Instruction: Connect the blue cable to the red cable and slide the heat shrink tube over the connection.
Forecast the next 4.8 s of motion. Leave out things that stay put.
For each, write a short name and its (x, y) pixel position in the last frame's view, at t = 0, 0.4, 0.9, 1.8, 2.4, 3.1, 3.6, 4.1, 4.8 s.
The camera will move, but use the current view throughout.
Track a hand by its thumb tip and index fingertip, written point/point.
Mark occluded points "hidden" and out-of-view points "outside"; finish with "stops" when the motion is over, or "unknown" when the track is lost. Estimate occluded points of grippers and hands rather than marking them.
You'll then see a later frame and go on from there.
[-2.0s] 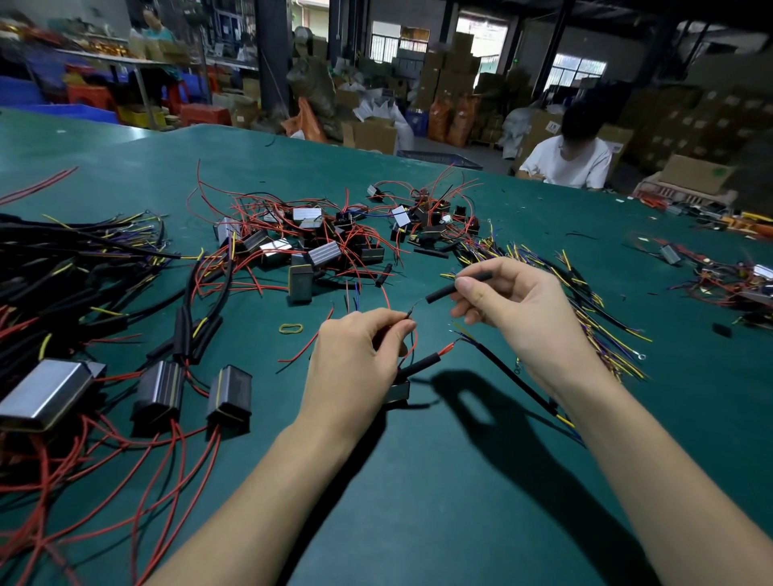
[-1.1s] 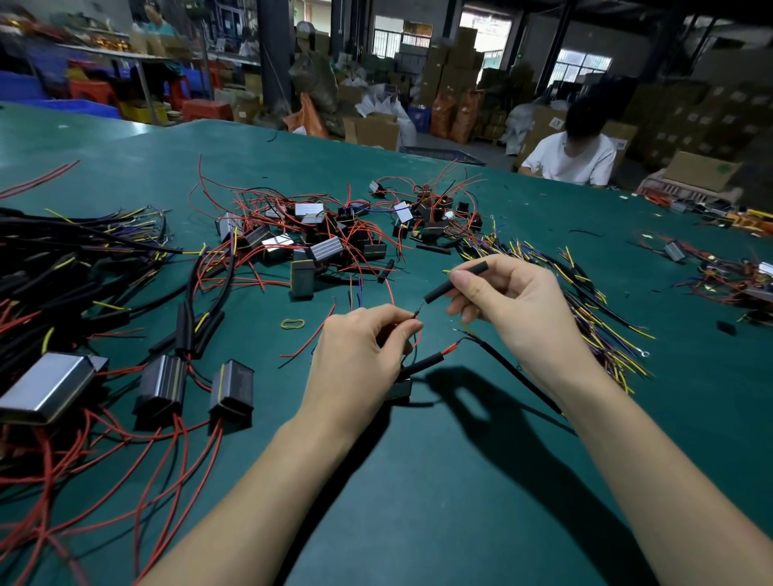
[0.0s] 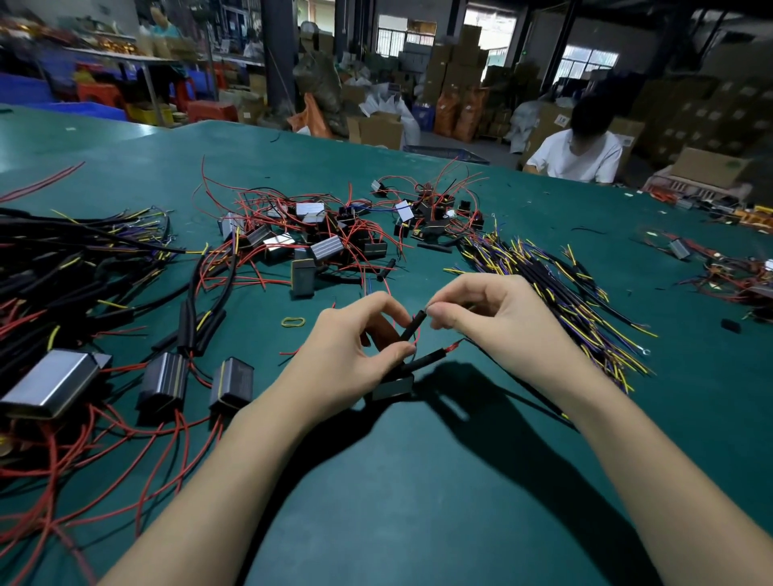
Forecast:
black heat shrink tube: (412, 326) (418, 325) hidden hidden (402, 346) stops
metal module harness with red wires: (391, 385) (396, 377) (390, 384) (398, 392) (413, 368) (412, 386) (405, 365) (398, 391) (397, 398)
black cable with yellow and blue leads: (531, 390) (531, 390) (531, 390) (533, 381) (520, 364) (445, 304) (455, 300) (454, 287) (456, 301)
left hand: (416, 347)/(411, 331) (417, 341)/(420, 320) (424, 311)/(426, 318) (434, 310)/(427, 321) (427, 297)/(415, 307) (426, 304)/(420, 314) (435, 305)/(426, 314) (434, 309)/(435, 304) (428, 300)/(438, 307)
right hand: (426, 309)/(426, 313) (435, 302)/(437, 308) (463, 299)/(466, 326) (432, 329)/(440, 335) (440, 290)/(437, 298) (430, 307)/(433, 320) (439, 307)/(444, 321) (441, 298)/(441, 304) (436, 306)/(432, 306)

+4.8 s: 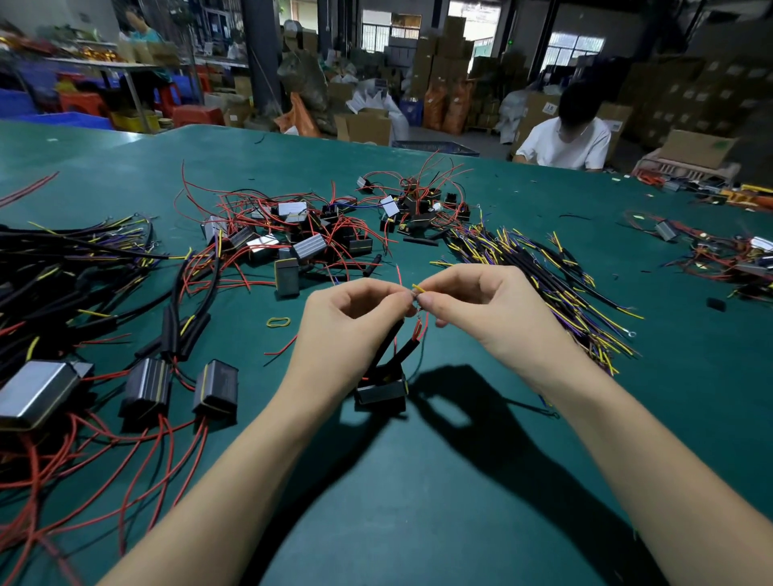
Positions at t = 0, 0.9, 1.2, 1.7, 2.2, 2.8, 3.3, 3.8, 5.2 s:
black heat shrink tube: (386, 342) (382, 343) (381, 344) (378, 347) (375, 351) hidden hidden hidden (360, 341)
metal module harness with red wires: (380, 393) (371, 391) (365, 399) (384, 389) (368, 399) (378, 385) (377, 382) (358, 393) (359, 386)
black cable with yellow and blue leads: (422, 291) (418, 296) (459, 314) (502, 374) (459, 309) (478, 332) (426, 301) (458, 312) (421, 297)
left hand: (408, 293)/(417, 299) (407, 301)/(404, 307) (412, 307)/(415, 325) (417, 308)/(403, 312) (408, 304)/(412, 322) (414, 304)/(419, 308) (416, 306)/(421, 314) (409, 308)/(413, 331) (373, 281)/(379, 295)
right hand: (416, 299)/(412, 299) (413, 302)/(412, 308) (417, 301)/(414, 307) (419, 308)/(420, 321) (424, 300)/(422, 306) (428, 292)/(420, 306) (418, 309)/(422, 314) (411, 318)/(421, 333) (467, 294)/(461, 313)

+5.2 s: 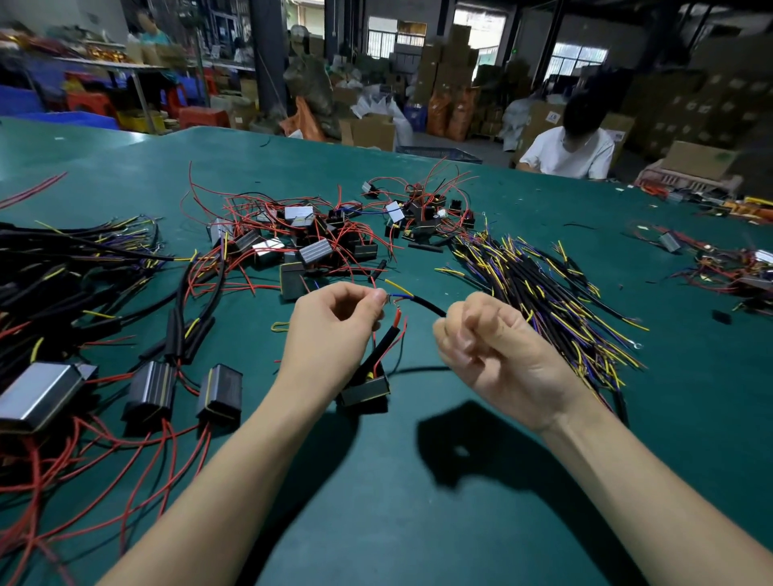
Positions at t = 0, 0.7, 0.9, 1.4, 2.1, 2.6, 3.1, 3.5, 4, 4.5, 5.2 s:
black heat shrink tube: (366, 348) hidden hidden hidden hidden hidden hidden hidden hidden hidden (415, 334)
metal module harness with red wires: (365, 394) (367, 397) (371, 398) (386, 400) (386, 397) (380, 399) (379, 400) (379, 400) (384, 392) (380, 397) (377, 396)
black cable with yellow and blue leads: (431, 307) (442, 311) (434, 309) (433, 317) (457, 318) (464, 323) (456, 321) (470, 321) (476, 321) stops
left hand: (380, 288)/(386, 302) (398, 299)/(403, 309) (406, 305)/(410, 313) (420, 319)/(424, 324) (421, 316)/(424, 322) (421, 314)/(423, 323) (425, 324)/(423, 323) (417, 327)/(421, 326) (413, 324)/(420, 326) (416, 328)/(424, 333) (415, 342)/(422, 342)
right hand: (479, 305)/(471, 324) (473, 293)/(453, 299) (434, 315)/(429, 300) (430, 319)/(427, 324) (426, 319)/(426, 327) (433, 323)/(426, 326) (429, 323)/(425, 334) (431, 318)/(434, 331) (433, 321)/(435, 330) (432, 326)/(437, 336) (447, 329)/(438, 328)

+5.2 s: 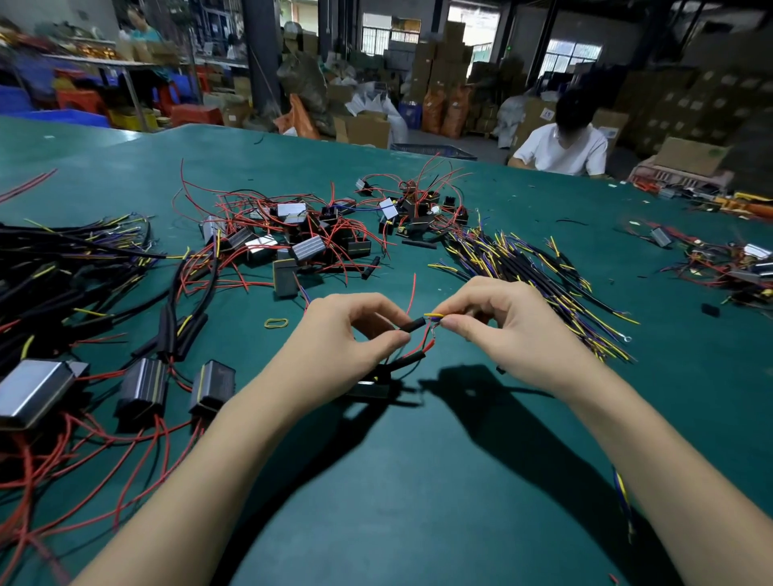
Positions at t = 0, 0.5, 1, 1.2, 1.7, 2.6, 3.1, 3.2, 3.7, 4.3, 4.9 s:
black heat shrink tube: (407, 327) (421, 324) (427, 328) (422, 326) (425, 327) (430, 313) (422, 308) (421, 308) (420, 316) (421, 322) (422, 327)
black cable with yellow and blue leads: (473, 315) (481, 319) (496, 319) (468, 324) (495, 352) (520, 353) (515, 360) (507, 354) (478, 325) stops
left hand: (408, 336)/(414, 336) (419, 328)/(429, 319) (432, 330)/(432, 337) (428, 323)/(427, 333) (426, 309)/(408, 312) (420, 317)/(417, 318) (409, 333)/(409, 333) (408, 332)/(404, 330) (438, 340)/(419, 323) (409, 318)/(404, 327) (408, 338)/(406, 337)
right hand: (439, 322)/(430, 322) (439, 325)/(431, 321) (440, 333)/(442, 317) (453, 335)/(453, 328) (450, 330)/(458, 340) (473, 318)/(466, 330) (463, 310)/(461, 308) (464, 311)/(460, 301) (431, 321)/(427, 317) (428, 323)/(427, 327) (440, 320)/(438, 325)

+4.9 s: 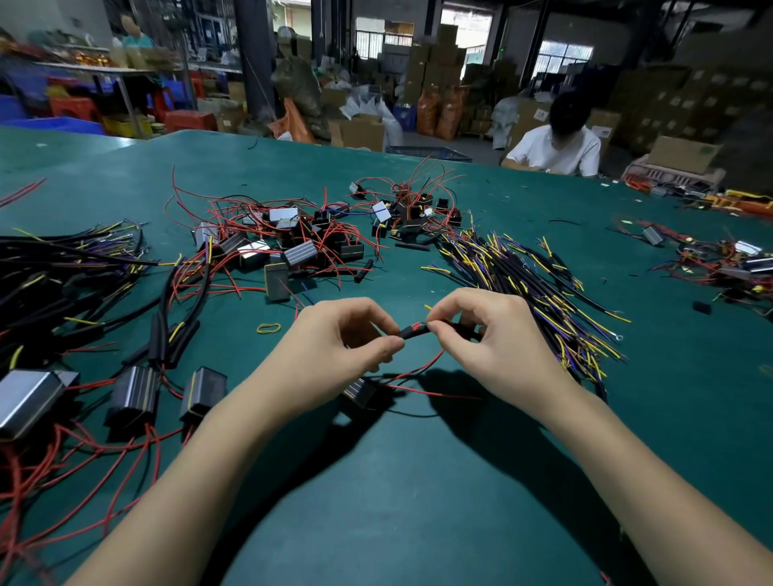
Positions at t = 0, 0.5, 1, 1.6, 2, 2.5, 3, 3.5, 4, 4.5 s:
black heat shrink tube: (413, 330) (406, 330) (408, 332) (409, 330) (407, 344) (394, 332) (411, 326) (403, 319) (409, 248) (226, 248)
black cable with yellow and blue leads: (465, 330) (460, 328) (463, 336) (469, 338) (453, 345) (440, 334) (444, 329) (494, 306) (453, 231) (312, 167)
left hand: (399, 341)/(397, 340) (404, 328)/(402, 332) (413, 331)/(412, 337) (408, 327)/(407, 334) (421, 344)/(420, 347) (411, 337)/(417, 331) (392, 331)/(394, 339) (387, 358)/(384, 340) (355, 293)/(356, 294) (126, 273)/(199, 247)
right hand: (431, 322)/(430, 327) (429, 324)/(429, 323) (427, 329)/(424, 331) (430, 337)/(425, 333) (427, 352)/(437, 329) (433, 341)/(437, 343) (446, 329)/(444, 335) (453, 306)/(453, 307) (456, 225)/(458, 226) (301, 211)/(270, 205)

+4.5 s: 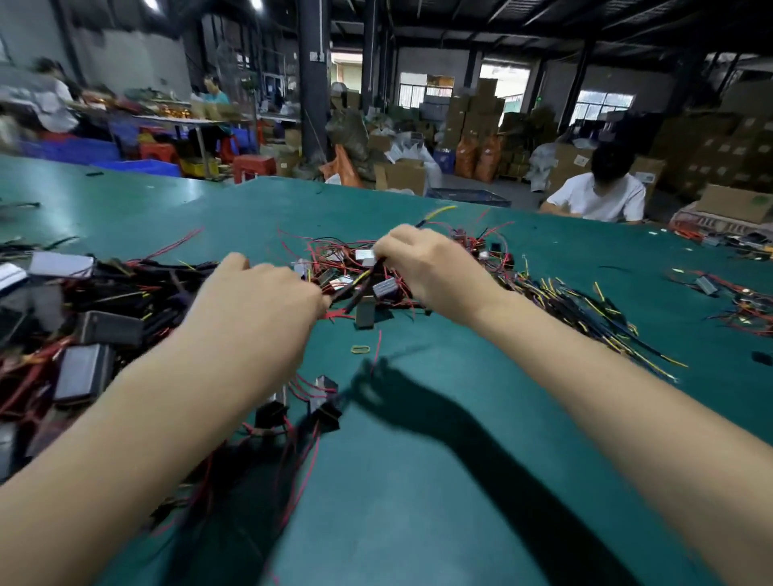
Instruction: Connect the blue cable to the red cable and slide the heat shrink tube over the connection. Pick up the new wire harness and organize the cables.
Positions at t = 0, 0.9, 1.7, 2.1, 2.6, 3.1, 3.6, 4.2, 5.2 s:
ribbed metal module harness with red wires: (385, 288) (385, 288) (389, 284) (437, 231) (510, 381) (500, 384) (494, 384) (503, 374) (483, 390)
left hand: (299, 301)/(339, 284) (383, 369)/(377, 350) (395, 285)/(375, 291) (441, 243)/(438, 232) (511, 387)/(505, 374) (483, 303)/(481, 310) (472, 318)/(465, 313) (461, 327)/(468, 336) (473, 319)/(430, 320)
right hand: (405, 258)/(380, 252) (400, 320)/(400, 328) (506, 328)/(487, 328) (504, 327)/(485, 326) (498, 330)/(484, 326) (486, 341)/(479, 329) (488, 341)/(480, 332) (497, 340)/(495, 328) (494, 352)/(479, 328)

